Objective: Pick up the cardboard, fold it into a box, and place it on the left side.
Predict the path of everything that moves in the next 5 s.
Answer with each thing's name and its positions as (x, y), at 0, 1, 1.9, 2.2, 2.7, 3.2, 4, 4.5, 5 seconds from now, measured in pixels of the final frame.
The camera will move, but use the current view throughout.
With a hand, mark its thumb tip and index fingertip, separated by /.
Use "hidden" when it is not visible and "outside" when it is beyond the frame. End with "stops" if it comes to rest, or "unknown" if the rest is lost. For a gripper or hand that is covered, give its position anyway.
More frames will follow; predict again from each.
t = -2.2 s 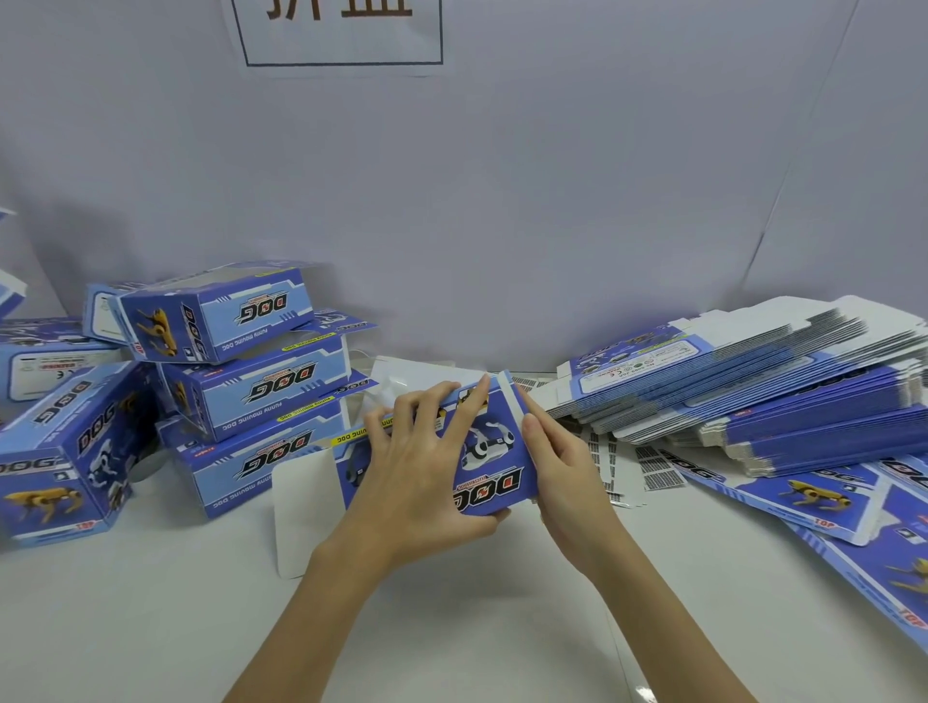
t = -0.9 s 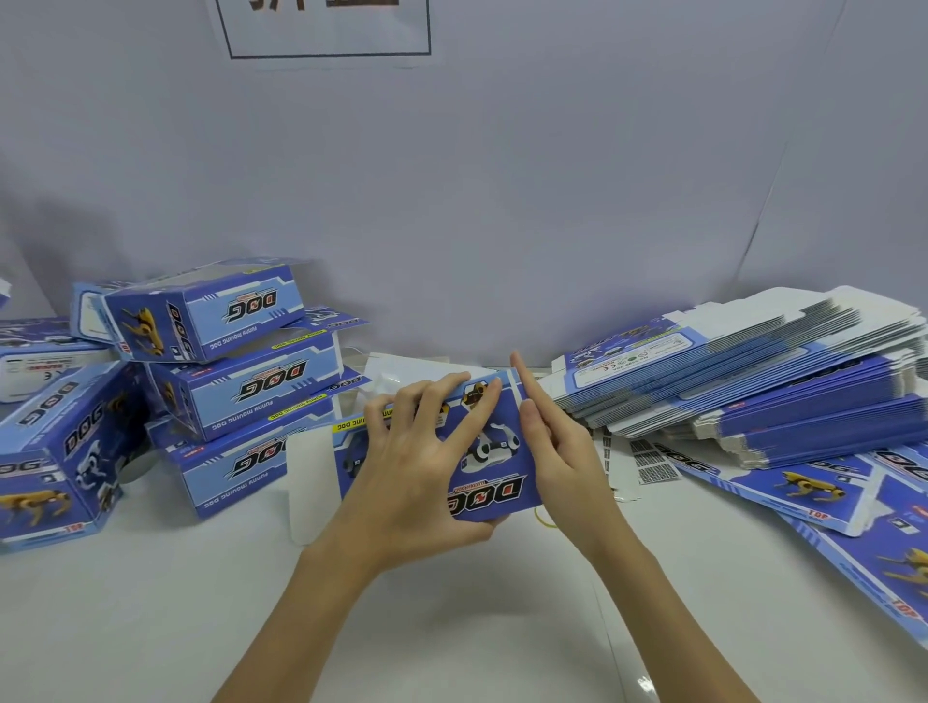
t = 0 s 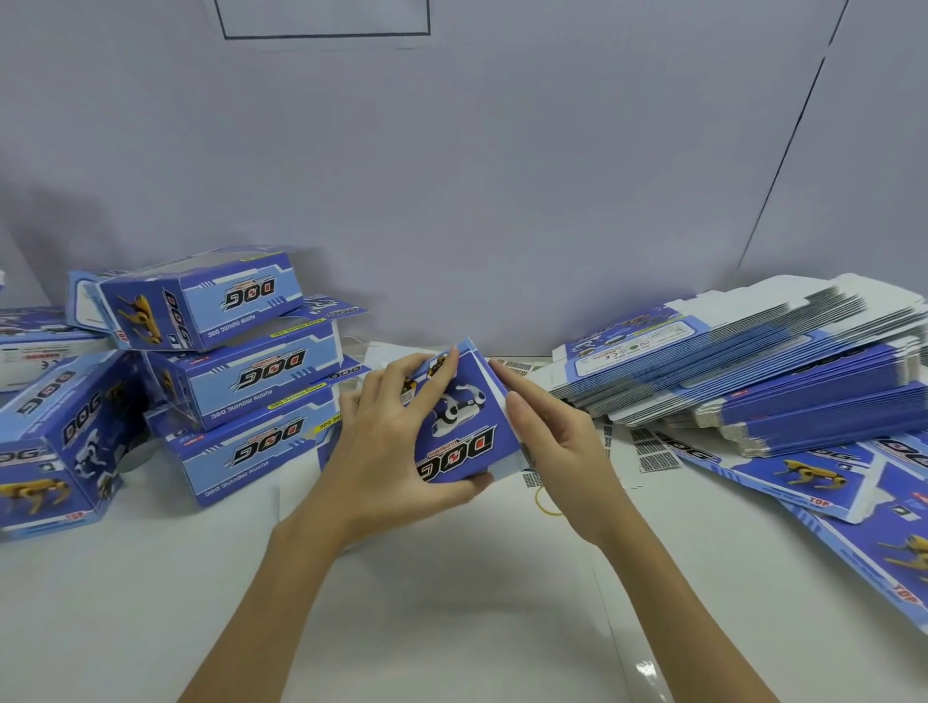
blue DOG toy cardboard box: (432, 425) (431, 426) (452, 410) (471, 436) (474, 453) (470, 461) (464, 438) (453, 470) (465, 500)
left hand: (490, 474)/(451, 350) (506, 472)/(472, 351) (404, 423)/(409, 345) (438, 390)/(413, 336) (451, 398)/(427, 350) (439, 388)/(407, 349) (397, 362)/(381, 319) (431, 389)/(407, 354) (428, 385)/(417, 386)
right hand: (511, 402)/(494, 364) (485, 411)/(498, 344) (520, 399)/(541, 344) (516, 406)/(534, 345) (491, 410)/(522, 354) (490, 407)/(514, 358) (442, 436)/(525, 345) (512, 397)/(522, 352) (501, 396)/(492, 394)

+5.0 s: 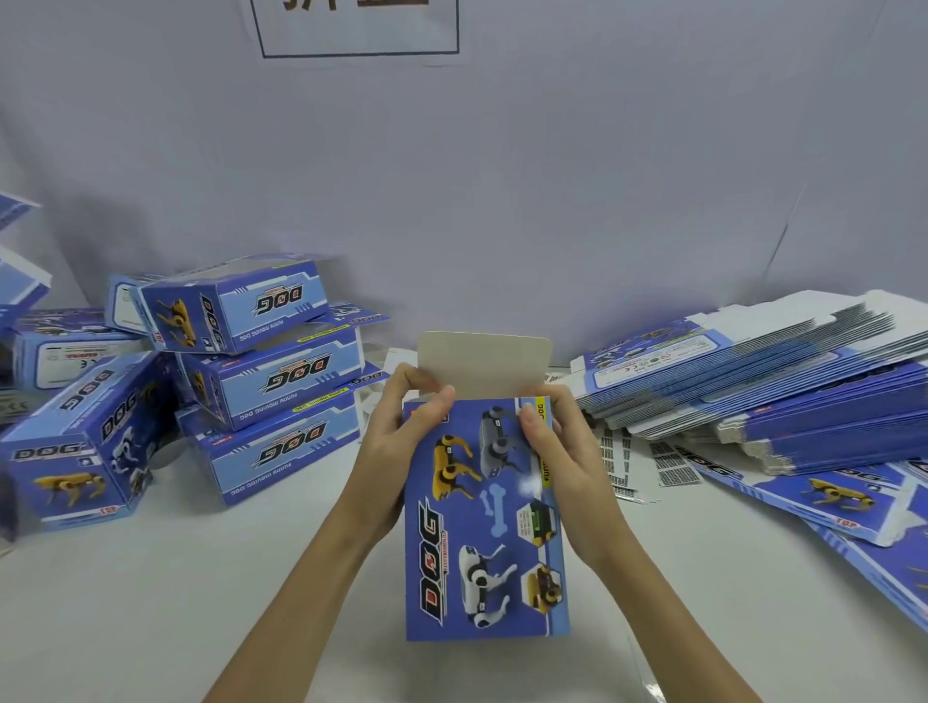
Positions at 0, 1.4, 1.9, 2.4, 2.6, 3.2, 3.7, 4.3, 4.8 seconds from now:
blue DOG toy cardboard box: (486, 507) (495, 515) (485, 465) (471, 465) (464, 469) (464, 452) (493, 396) (489, 350) outside
left hand: (452, 393)/(440, 393) (463, 389)/(466, 402) (463, 391)/(444, 355) (412, 374)/(412, 385) (402, 368)/(398, 405) (477, 401)/(433, 341) (425, 368)/(421, 348) (342, 373)/(388, 375) (354, 396)/(413, 423)
right hand: (524, 405)/(514, 403) (545, 395)/(516, 396) (598, 378)/(572, 362) (514, 410)/(491, 414) (510, 415)/(480, 420) (535, 396)/(495, 391) (512, 409)/(539, 367) (540, 384)/(542, 383) (420, 372)/(427, 308)

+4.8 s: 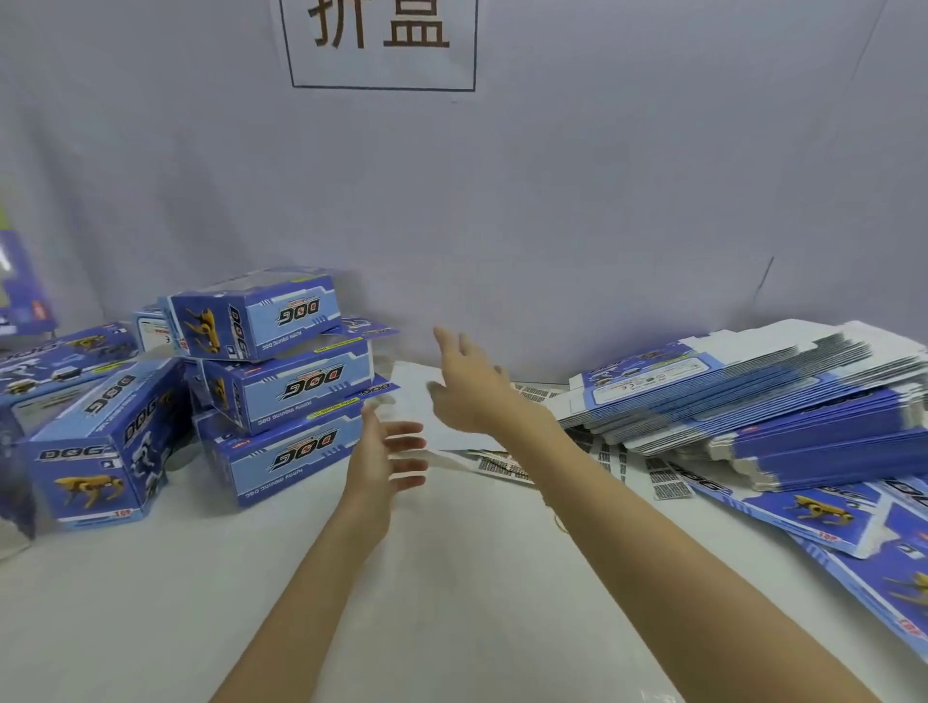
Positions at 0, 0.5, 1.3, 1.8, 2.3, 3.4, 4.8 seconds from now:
blue DOG toy cardboard box: (655, 370) (655, 370) (655, 372) (671, 367) (502, 347) (469, 497) (482, 379)
left hand: (368, 405)/(423, 432) (384, 409)/(434, 440) (390, 413)/(437, 446) (395, 412)/(440, 448) (455, 408)/(405, 367) (472, 480)/(404, 429) (452, 404)/(455, 423)
right hand: (431, 384)/(439, 324) (621, 444)/(594, 412) (595, 424)/(579, 417) (626, 413)/(597, 386) (587, 302)/(569, 311) (535, 464)/(525, 439) (599, 428)/(569, 405)

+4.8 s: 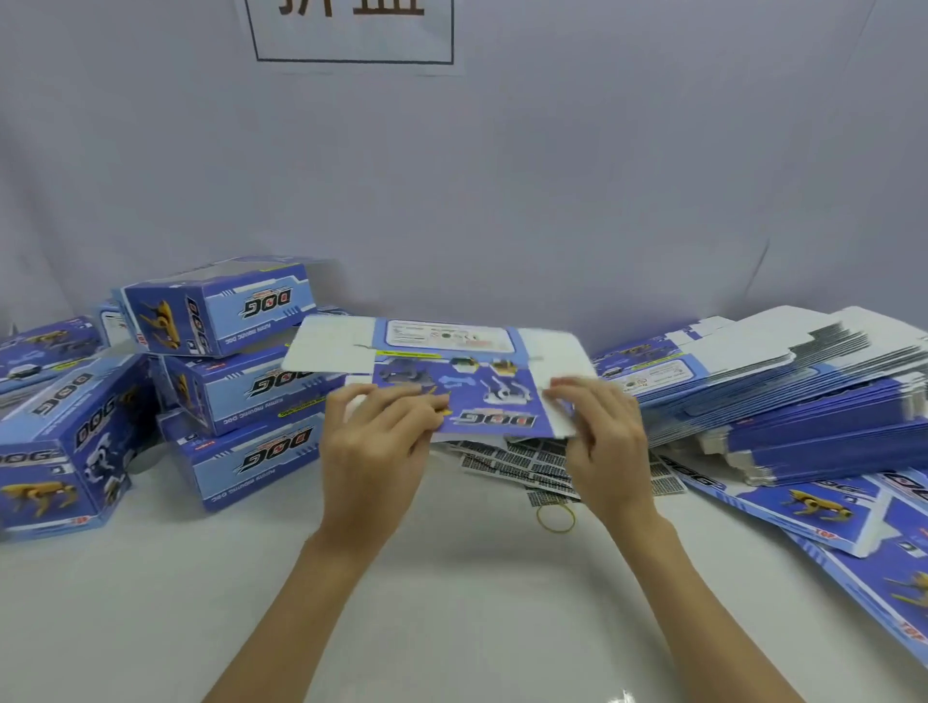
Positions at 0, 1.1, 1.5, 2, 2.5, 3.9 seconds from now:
blue DOG toy cardboard box: (442, 377) (429, 415) (424, 399) (436, 386) (510, 398) (478, 459)
left hand: (427, 401)/(431, 421) (471, 498)/(450, 379) (472, 432)/(411, 372) (471, 441)/(380, 368) (473, 420)/(404, 327) (453, 400)/(441, 356)
right hand: (586, 424)/(555, 399) (470, 454)/(474, 451) (477, 432)/(481, 406) (440, 445)/(511, 351) (538, 403)/(539, 371) (503, 410)/(524, 360)

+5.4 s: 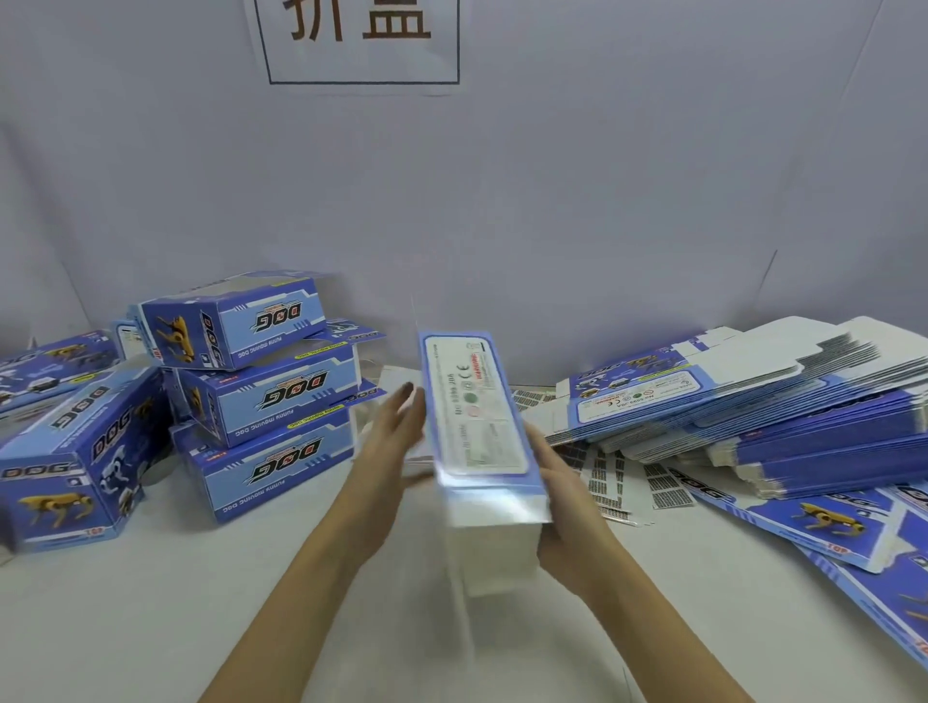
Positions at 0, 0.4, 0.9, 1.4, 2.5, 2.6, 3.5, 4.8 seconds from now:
blue DOG toy cardboard box: (481, 442) (475, 501) (487, 512) (480, 504) (487, 469) (481, 468) (484, 522) (472, 543)
left hand: (429, 389)/(429, 387) (453, 412)/(425, 378) (458, 412)/(432, 356) (448, 416)/(439, 370) (462, 418)/(483, 423) (458, 414)/(474, 416) (451, 418)/(443, 393) (457, 419)/(454, 442)
right hand: (490, 452)/(486, 420) (548, 408)/(527, 393) (512, 433)/(534, 372) (509, 438)/(528, 379) unknown

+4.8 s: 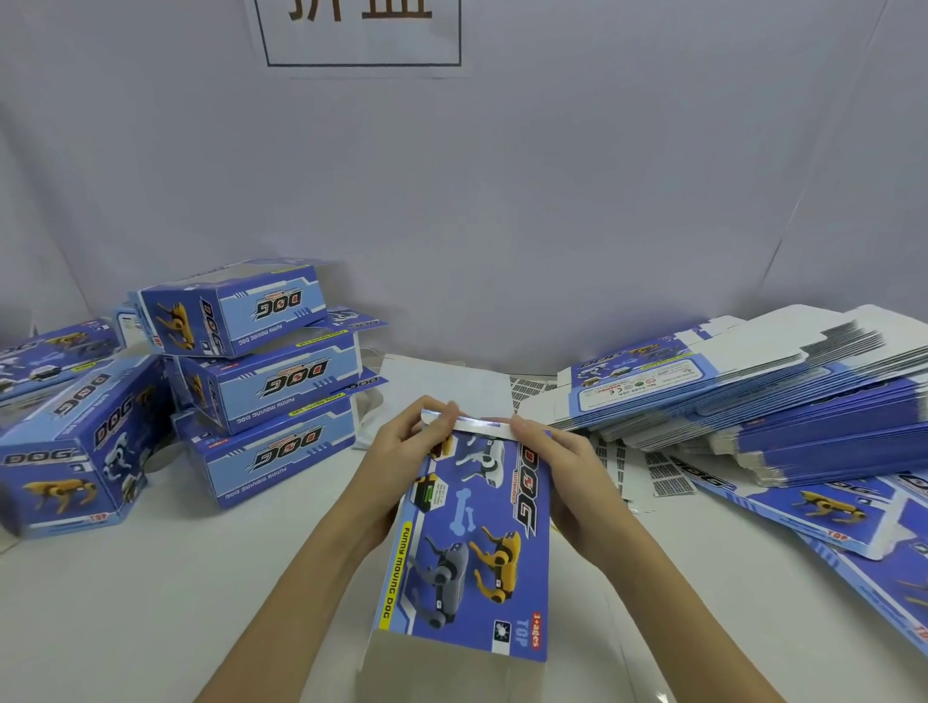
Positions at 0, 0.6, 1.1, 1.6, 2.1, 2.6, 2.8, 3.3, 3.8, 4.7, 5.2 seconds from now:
blue DOG toy cardboard box: (473, 529) (514, 422) (467, 440) (440, 441) (433, 442) (434, 449) (434, 451) (422, 443) (424, 443) (420, 456) (423, 444)
left hand: (458, 406)/(454, 429) (514, 490)/(479, 379) (495, 514)/(489, 386) (525, 492)/(462, 359) (519, 490)/(456, 353) (524, 507)/(481, 372) (523, 507)/(481, 372) (504, 480)/(450, 358) (511, 477)/(489, 401) (503, 478)/(478, 382) (512, 485)/(462, 358)
right hand: (511, 418)/(492, 436) (619, 383)/(609, 366) (533, 401)/(542, 374) (527, 403)/(523, 358) (517, 408)/(513, 359) (517, 418)/(509, 370) (514, 418)/(515, 365) (502, 429)/(493, 382) (518, 415)/(500, 382) (478, 450)/(485, 393) (484, 437)/(497, 375)

